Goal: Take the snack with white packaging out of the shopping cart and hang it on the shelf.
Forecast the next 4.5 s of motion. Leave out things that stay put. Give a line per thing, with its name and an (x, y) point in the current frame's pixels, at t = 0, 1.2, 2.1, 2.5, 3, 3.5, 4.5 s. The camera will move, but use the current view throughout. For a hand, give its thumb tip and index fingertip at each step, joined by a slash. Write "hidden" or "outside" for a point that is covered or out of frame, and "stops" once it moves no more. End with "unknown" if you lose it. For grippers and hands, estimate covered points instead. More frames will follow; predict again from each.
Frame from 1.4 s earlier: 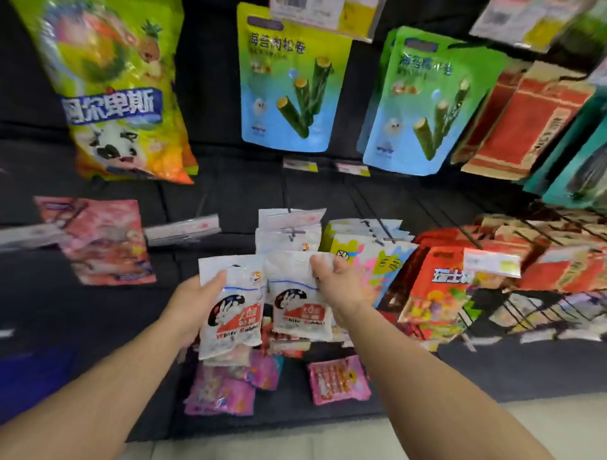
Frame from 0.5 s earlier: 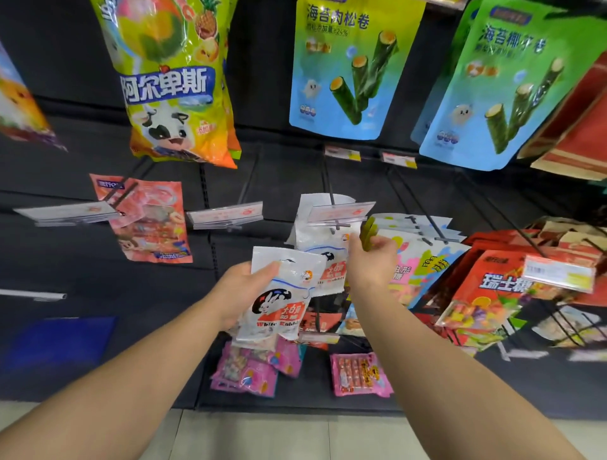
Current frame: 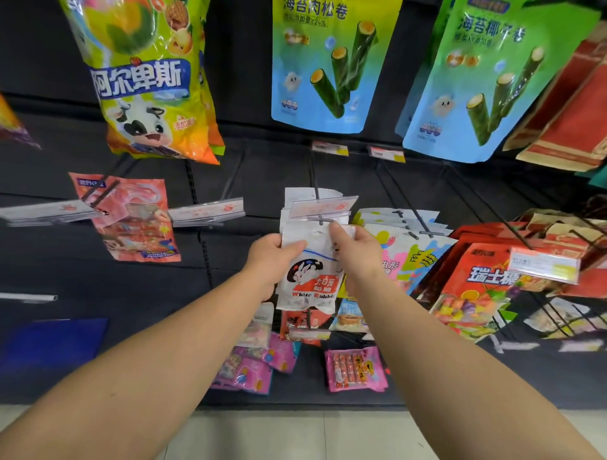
white White Rabbit candy bag: (311, 267) (317, 255) stops
left hand: (305, 242)/(301, 241) (270, 288)/(251, 261) unknown
right hand: (331, 223)/(329, 230) (294, 280)/(300, 267) outside unknown

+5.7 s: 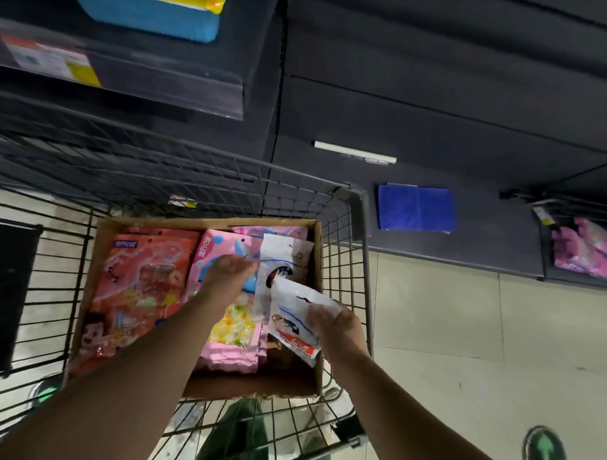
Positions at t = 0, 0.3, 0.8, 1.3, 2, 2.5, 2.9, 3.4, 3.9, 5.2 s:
white White Rabbit candy bag: (297, 319) (294, 329) (343, 289) outside outside outside outside outside outside hidden
white White Rabbit candy bag: (280, 268) (284, 273) (327, 267) outside outside outside outside outside outside outside
left hand: (257, 264)/(252, 267) (273, 264)/(269, 268) (346, 224)/(335, 227) outside outside outside outside outside outside outside
right hand: (307, 311)/(309, 309) (305, 305)/(303, 312) (417, 272)/(409, 293) outside outside outside outside outside outside outside

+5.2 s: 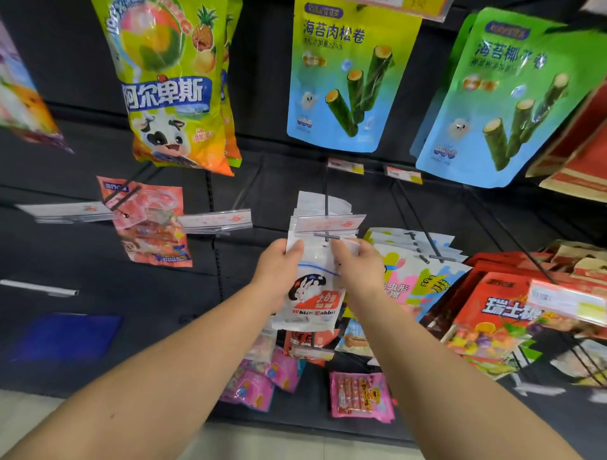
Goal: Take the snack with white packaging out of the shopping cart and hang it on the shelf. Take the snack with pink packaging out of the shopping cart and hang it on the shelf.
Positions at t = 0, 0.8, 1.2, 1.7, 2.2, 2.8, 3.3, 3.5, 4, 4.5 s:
white White Rabbit candy bag: (311, 283) (316, 278) (336, 276) stops
left hand: (297, 238)/(302, 245) (306, 266)/(273, 249) (132, 300)/(113, 276) outside unknown
right hand: (335, 239)/(336, 245) (327, 265)/(336, 267) (131, 307)/(147, 272) outside outside outside outside outside outside outside

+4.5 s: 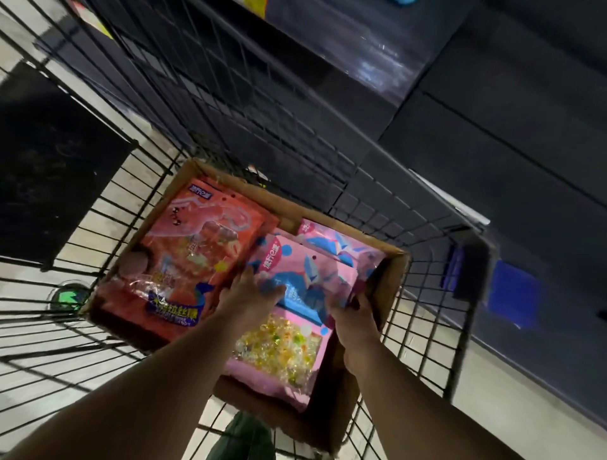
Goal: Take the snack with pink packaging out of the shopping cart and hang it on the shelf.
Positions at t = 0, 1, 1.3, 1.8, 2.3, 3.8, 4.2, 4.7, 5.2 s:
pink fruit candy pouch: (292, 318) (328, 309) (579, 378) hidden hidden hidden outside hidden hidden
pink fruit candy pouch: hidden (262, 290) (516, 290) hidden hidden outside outside outside hidden
left hand: (283, 285)/(256, 269) (318, 236)/(299, 244) outside/(585, 236) unknown
right hand: (321, 291)/(345, 286) (370, 272)/(374, 296) outside unknown

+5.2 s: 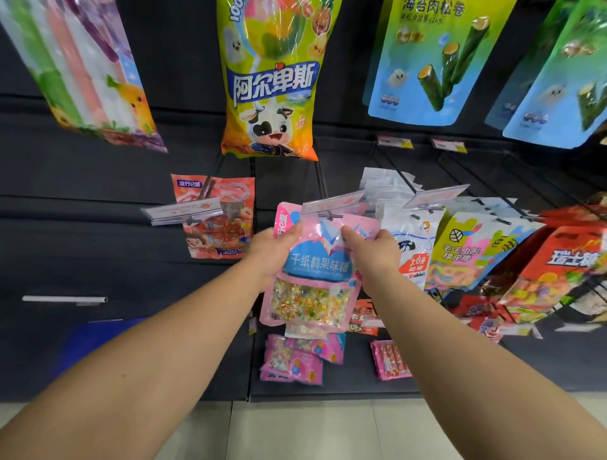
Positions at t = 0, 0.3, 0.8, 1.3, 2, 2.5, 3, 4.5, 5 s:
pink fruit candy pouch: (316, 268) (318, 270) (317, 255) (335, 236) stops
left hand: (302, 224)/(300, 236) (303, 220)/(298, 235) (298, 231)/(287, 246) (226, 279)/(207, 256) outside outside outside outside outside
right hand: (342, 224)/(356, 236) (346, 220)/(362, 229) (342, 229)/(367, 227) (243, 279)/(265, 250) outside outside outside outside outside

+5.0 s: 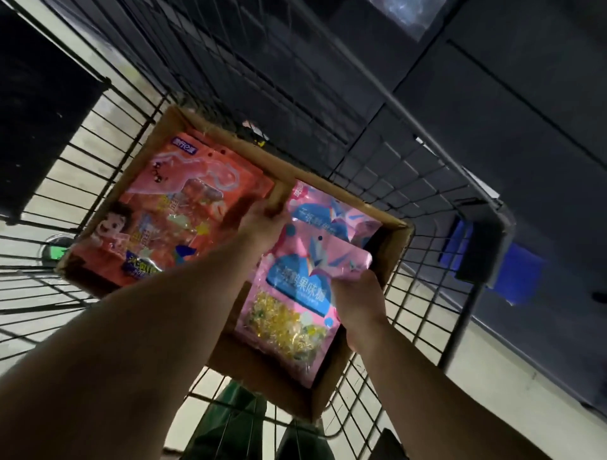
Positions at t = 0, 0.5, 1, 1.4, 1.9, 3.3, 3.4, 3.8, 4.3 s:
pink fruit candy pouch: (299, 296) (303, 294) (372, 329) hidden hidden outside outside hidden outside
pink fruit candy pouch: (327, 218) (313, 215) (356, 148) hidden hidden outside outside outside outside
left hand: (289, 211)/(284, 213) (297, 209)/(294, 218) (334, 117)/(327, 145) unknown
right hand: (333, 280)/(331, 279) (331, 269)/(336, 267) (454, 250)/(436, 299) unknown

